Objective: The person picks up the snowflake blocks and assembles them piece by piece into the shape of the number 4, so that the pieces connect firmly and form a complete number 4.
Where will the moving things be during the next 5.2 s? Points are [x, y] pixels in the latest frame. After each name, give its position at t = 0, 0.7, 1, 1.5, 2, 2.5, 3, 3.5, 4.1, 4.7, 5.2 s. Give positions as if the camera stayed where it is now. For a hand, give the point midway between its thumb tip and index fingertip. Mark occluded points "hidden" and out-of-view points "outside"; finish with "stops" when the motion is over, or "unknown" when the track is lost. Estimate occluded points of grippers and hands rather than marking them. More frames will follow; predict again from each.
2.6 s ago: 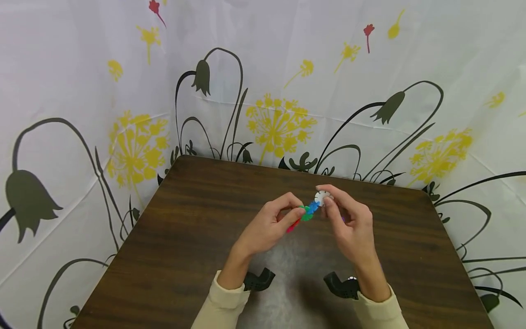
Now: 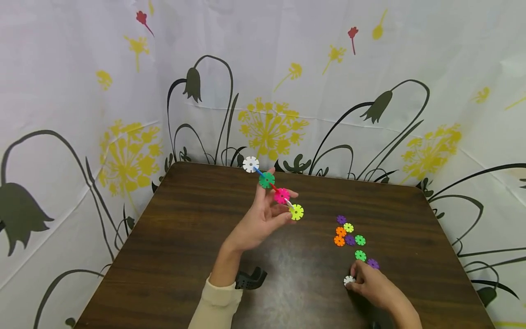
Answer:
multicolored snowflake block assembly: [275, 188] [266, 191] [269, 196] [286, 203] [291, 209] [290, 202] [291, 203] [290, 200] [288, 200] [286, 198] [272, 192]
white snowflake block: [349, 281] [328, 238] [326, 220] [315, 206] [308, 208] [302, 205] [306, 205] [306, 203] [300, 199] [298, 202] [292, 197]
left hand: [271, 189] [281, 198] [285, 201] [286, 208] [287, 214] [281, 213] [282, 216] [284, 211] [280, 209] [282, 212] [276, 209]
right hand: [336, 279] [323, 242] [320, 223] [308, 210] [300, 213] [296, 209] [297, 212] [299, 210] [296, 209] [295, 208] [323, 235]

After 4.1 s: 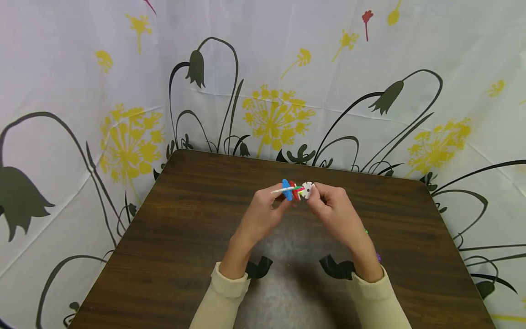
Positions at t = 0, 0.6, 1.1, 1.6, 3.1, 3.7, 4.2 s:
multicolored snowflake block assembly: [293, 191] [292, 188] [278, 182] [264, 170] [302, 174] [304, 175] [310, 172]
white snowflake block: [307, 190] [304, 193] [299, 188] [291, 181] [317, 197] [318, 200] [315, 196]
orange snowflake block: hidden hidden [341, 234] [341, 232] [330, 188] [330, 192] [326, 190]
left hand: [285, 199] [287, 203] [282, 199] [278, 195] [298, 208] [297, 209] [300, 197]
right hand: [302, 200] [301, 199] [327, 226] [331, 233] [325, 190] [323, 193] [319, 192]

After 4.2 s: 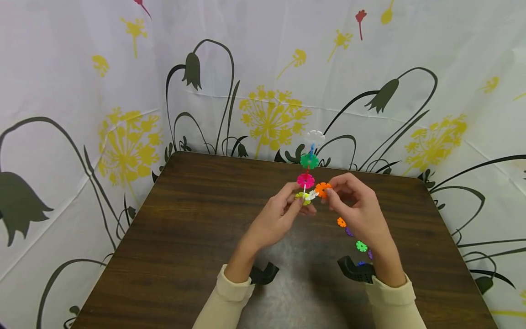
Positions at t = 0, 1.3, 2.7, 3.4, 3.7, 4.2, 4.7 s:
multicolored snowflake block assembly: [307, 172] [288, 172] [289, 182] [285, 185] [277, 188] [284, 192] [295, 198]
orange snowflake block: [323, 189] [305, 191] [310, 198] [307, 200] [301, 202] [306, 201] [311, 202]
light green snowflake block: [362, 246] [362, 246] [362, 246] [367, 245] [363, 226] [363, 212] [347, 206]
left hand: [298, 196] [290, 187] [296, 194] [292, 196] [286, 197] [290, 198] [295, 199]
right hand: [316, 191] [296, 195] [348, 239] [348, 240] [343, 225] [334, 206] [320, 201]

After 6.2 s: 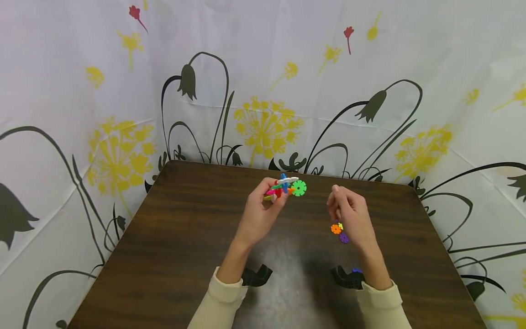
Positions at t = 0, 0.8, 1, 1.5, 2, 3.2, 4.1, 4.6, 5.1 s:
multicolored snowflake block assembly: [277, 191] [237, 175] [230, 174] [235, 172] [261, 177] [248, 175] [263, 180] [272, 184] [278, 186]
orange snowflake block: [291, 191] [260, 184] [255, 183] [259, 184] [279, 193] [269, 191] [283, 194] [290, 199] [295, 203]
light green snowflake block: [298, 188] [267, 179] [261, 177] [267, 179] [289, 189] [278, 187] [292, 193] [301, 196] [305, 199]
orange snowflake block: [335, 228] [335, 228] [335, 228] [335, 228] [323, 198] [279, 280] [293, 234] [319, 190] [317, 193]
left hand: [276, 193] [246, 181] [240, 178] [244, 180] [265, 189] [254, 188] [269, 192] [277, 194] [282, 198]
right hand: [319, 198] [323, 228] [324, 230] [324, 225] [316, 199] [263, 280] [286, 233] [313, 190] [310, 192]

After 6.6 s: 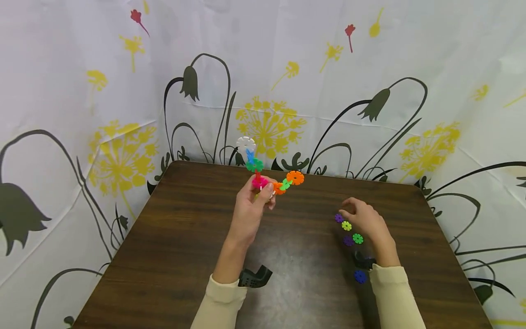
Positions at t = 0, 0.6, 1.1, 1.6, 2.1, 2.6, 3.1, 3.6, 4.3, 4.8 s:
multicolored snowflake block assembly: [258, 175] [255, 174] [255, 173] [265, 177] [269, 181] [277, 184] [274, 183] [272, 182] [252, 173] [250, 171]
light green snowflake block: [286, 185] [284, 183] [282, 181] [291, 183] [293, 184] [297, 187] [294, 187] [292, 186] [279, 181] [278, 181]
orange snowflake block: [295, 178] [292, 176] [291, 174] [301, 176] [303, 179] [307, 182] [304, 183] [303, 182] [288, 175] [287, 174]
purple snowflake block: [339, 218] [337, 218] [327, 197] [321, 175] [315, 175] [316, 178] [312, 180] [310, 182] [297, 169] [294, 166]
left hand: [265, 184] [263, 184] [261, 183] [269, 185] [271, 185] [275, 189] [272, 188] [270, 187] [258, 183] [258, 183]
right hand: [328, 207] [327, 220] [319, 200] [319, 178] [312, 177] [311, 180] [308, 183] [307, 185] [334, 218] [335, 226]

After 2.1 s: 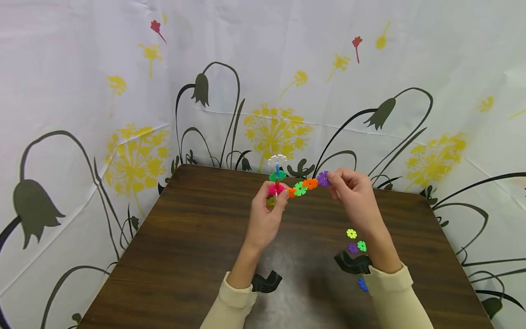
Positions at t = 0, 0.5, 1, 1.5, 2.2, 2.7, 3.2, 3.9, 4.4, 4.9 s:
multicolored snowflake block assembly: [277, 186] [285, 189] [281, 187] [279, 186] [260, 177] [259, 175] [265, 176] [274, 182] [278, 185] [277, 185]
orange snowflake block: [291, 193] [295, 196] [292, 195] [289, 193] [280, 190] [279, 191] [285, 191] [292, 197] [295, 200] [296, 203]
light green snowflake block: [300, 188] [304, 192] [301, 191] [299, 190] [287, 186] [286, 185] [291, 186] [300, 195] [305, 197] [305, 198]
orange snowflake block: [310, 184] [314, 187] [311, 188] [310, 187] [296, 180] [294, 178] [300, 179] [312, 190] [315, 193] [315, 193]
purple snowflake block: [324, 179] [325, 182] [321, 184] [320, 186] [306, 173] [303, 171] [309, 171] [324, 187] stops
yellow snowflake block: [352, 234] [352, 234] [352, 234] [352, 234] [352, 234] [351, 232] [345, 225] [344, 180] [340, 186] [334, 184]
left hand: [278, 190] [282, 193] [280, 192] [277, 191] [266, 187] [265, 187] [271, 188] [279, 193] [282, 196] [285, 198]
right hand: [319, 182] [318, 185] [315, 188] [314, 190] [339, 224] [340, 233] [338, 223] [339, 182] [338, 183] [328, 178]

